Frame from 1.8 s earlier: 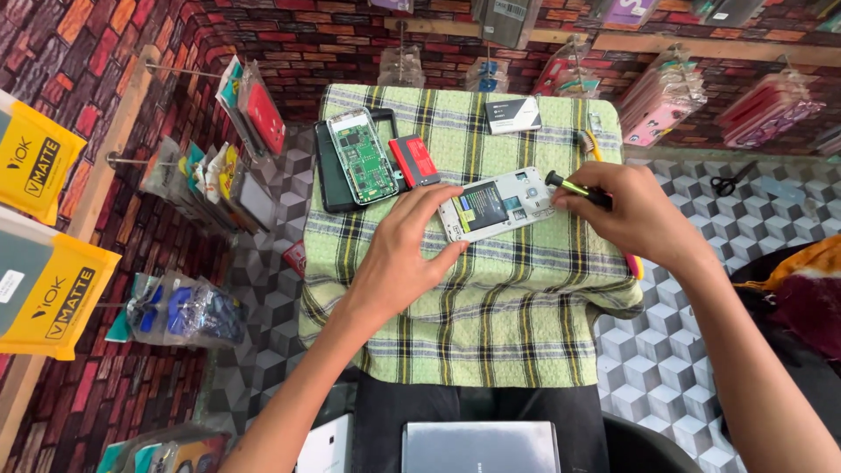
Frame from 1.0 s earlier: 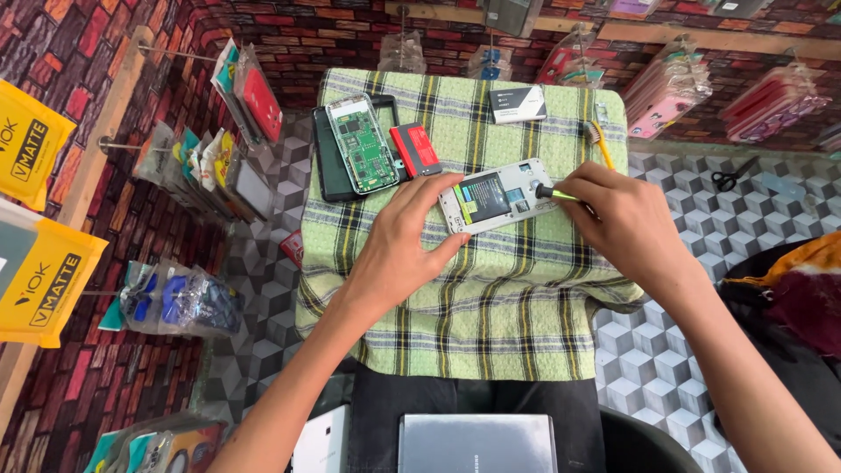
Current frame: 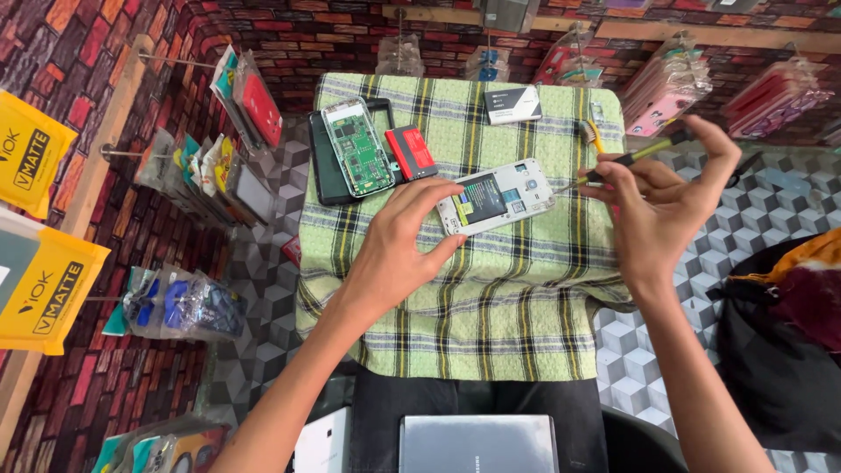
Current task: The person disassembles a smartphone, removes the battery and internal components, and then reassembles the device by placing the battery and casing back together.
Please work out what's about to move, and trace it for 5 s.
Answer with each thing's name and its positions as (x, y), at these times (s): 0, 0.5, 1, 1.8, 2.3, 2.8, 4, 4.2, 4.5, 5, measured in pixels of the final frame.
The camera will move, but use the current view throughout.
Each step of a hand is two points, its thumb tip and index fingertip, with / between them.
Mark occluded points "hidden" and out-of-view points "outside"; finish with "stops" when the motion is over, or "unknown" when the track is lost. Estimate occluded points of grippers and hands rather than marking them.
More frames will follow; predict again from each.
black and green precision screwdriver: (628, 159) (619, 167) (616, 163) (589, 161) (584, 162) (578, 164) (581, 167) (582, 166) (583, 162) (582, 159)
left hand: (462, 242)/(458, 189) (461, 243)/(458, 190) (462, 242)/(458, 189) (463, 242)/(462, 192) (478, 249)/(463, 187) (472, 241)/(460, 192) stops
right hand: (614, 163)/(686, 125) (601, 168)/(671, 139) (593, 171)/(661, 131) (584, 176)/(621, 136) (567, 177)/(605, 137) (573, 179)/(610, 135) (557, 181)/(600, 148) (562, 181)/(604, 148) (565, 179)/(611, 149) (565, 177)/(617, 143)

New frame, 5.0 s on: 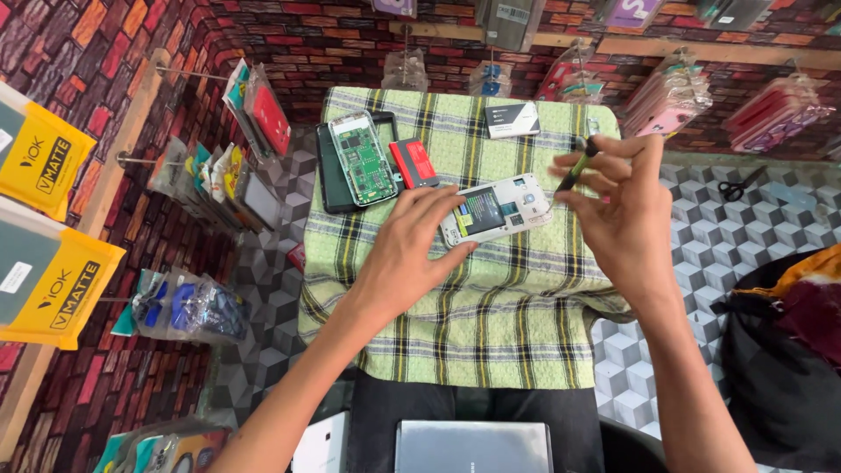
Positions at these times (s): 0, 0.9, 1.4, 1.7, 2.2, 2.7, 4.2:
black and green precision screwdriver: (576, 168) (575, 169) (576, 166) (599, 153) (577, 196) (560, 257) (476, 102)
left hand: (471, 246)/(456, 197) (471, 246)/(456, 198) (473, 244)/(460, 199) (468, 239)/(467, 201) (462, 230)/(453, 222) (524, 288)/(471, 198) (463, 245)/(461, 198)
right hand: (559, 185)/(609, 152) (560, 186)/(604, 152) (556, 181)/(607, 149) (570, 165)/(623, 134) (537, 225)/(554, 171) (535, 245)/(526, 212) (460, 127)/(480, 121)

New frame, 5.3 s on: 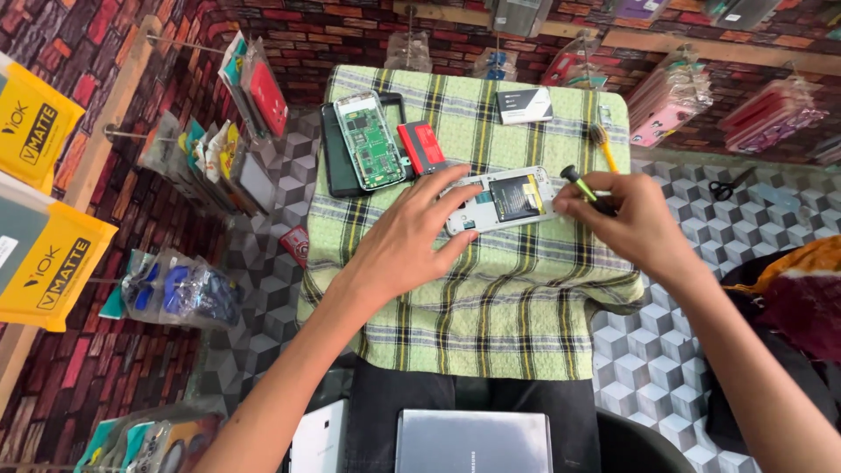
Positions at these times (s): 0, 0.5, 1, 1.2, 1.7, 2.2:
black and green precision screwdriver: (587, 192) (577, 209) (627, 185) (648, 171) (639, 174) (632, 175)
left hand: (472, 235)/(475, 188) (472, 236)/(474, 187) (472, 236)/(474, 187) (472, 238)/(474, 189) (474, 249)/(473, 180) (473, 276)/(478, 183)
right hand: (563, 204)/(562, 201) (558, 212)/(562, 198) (596, 183)/(596, 188) (634, 161)/(616, 172) (648, 168)/(683, 144) (607, 195)/(672, 148)

